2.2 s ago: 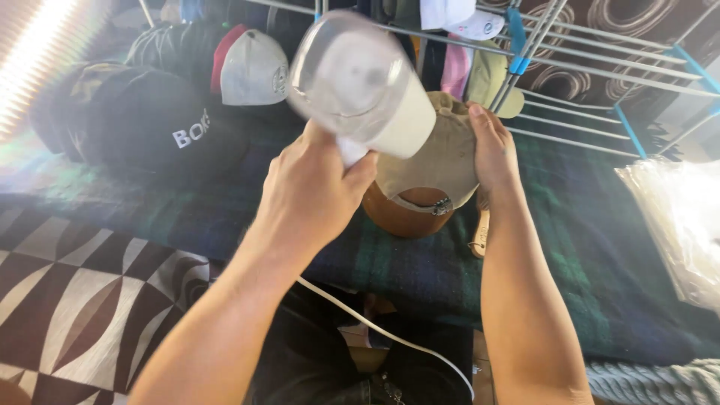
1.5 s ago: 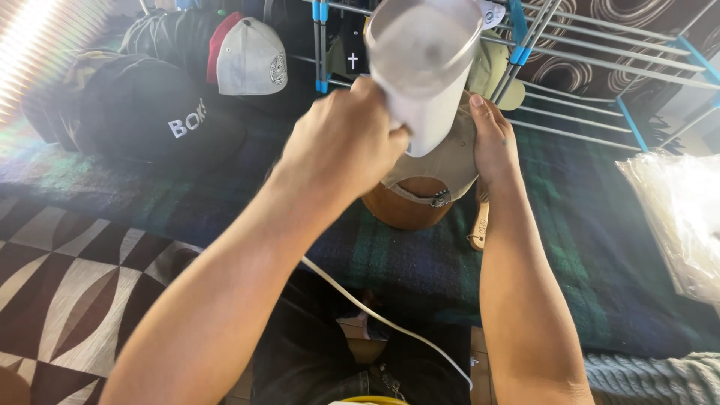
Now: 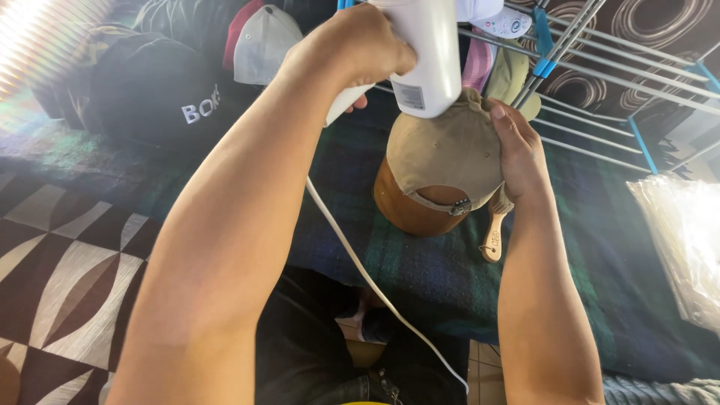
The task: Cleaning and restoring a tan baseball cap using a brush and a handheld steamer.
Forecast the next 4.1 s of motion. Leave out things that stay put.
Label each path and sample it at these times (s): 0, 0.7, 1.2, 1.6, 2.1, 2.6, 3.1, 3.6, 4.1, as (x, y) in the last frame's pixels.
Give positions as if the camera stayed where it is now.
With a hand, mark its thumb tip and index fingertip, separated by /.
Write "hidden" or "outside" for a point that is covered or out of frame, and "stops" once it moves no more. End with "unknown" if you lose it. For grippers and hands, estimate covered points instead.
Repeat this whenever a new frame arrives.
white handheld steamer: (414, 51) (326, 158) (499, 82) (498, 189) (450, 150) (640, 151) (589, 82) (586, 81) (573, 140)
left hand: (399, 62)/(378, 54) (335, 181)/(322, 193) (451, 117)/(425, 95) (455, 218)/(424, 185) (451, 208)/(441, 187) (537, 222)/(553, 180) (416, 87)/(425, 91) (409, 94)/(429, 94) (418, 97)/(432, 93)
right hand: (495, 106)/(487, 101) (520, 104)/(507, 94) (512, 99)/(481, 103) (506, 108)/(483, 108) (523, 255)/(498, 236) (599, 179)/(586, 190) (594, 112)/(575, 92) (593, 93)/(588, 104) (585, 149)/(562, 168)

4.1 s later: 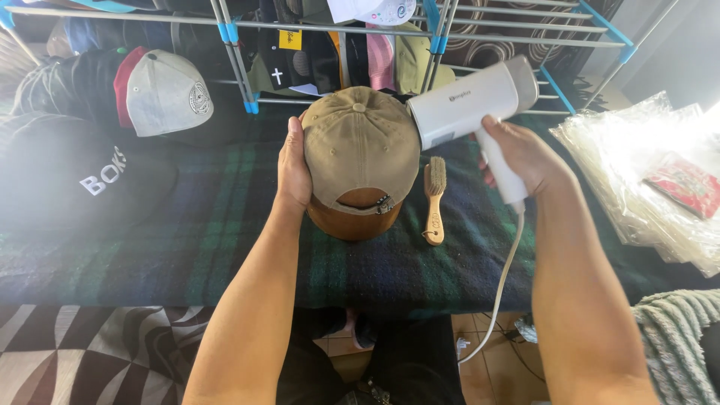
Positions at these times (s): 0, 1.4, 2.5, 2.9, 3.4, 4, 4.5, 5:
white handheld steamer: (475, 110) (463, 210) (451, 224) (458, 224) (473, 184) (474, 125) (495, 164) (466, 219)
left hand: (297, 118)/(321, 105) (310, 177)/(288, 148) (312, 177)/(291, 149) stops
right hand: (485, 117)/(476, 138) (456, 228)/(445, 242) (437, 239)/(429, 254) (458, 237)/(443, 249) (465, 202)/(456, 219) (482, 129)/(473, 156) (502, 181)/(483, 198) (459, 238)/(447, 242)

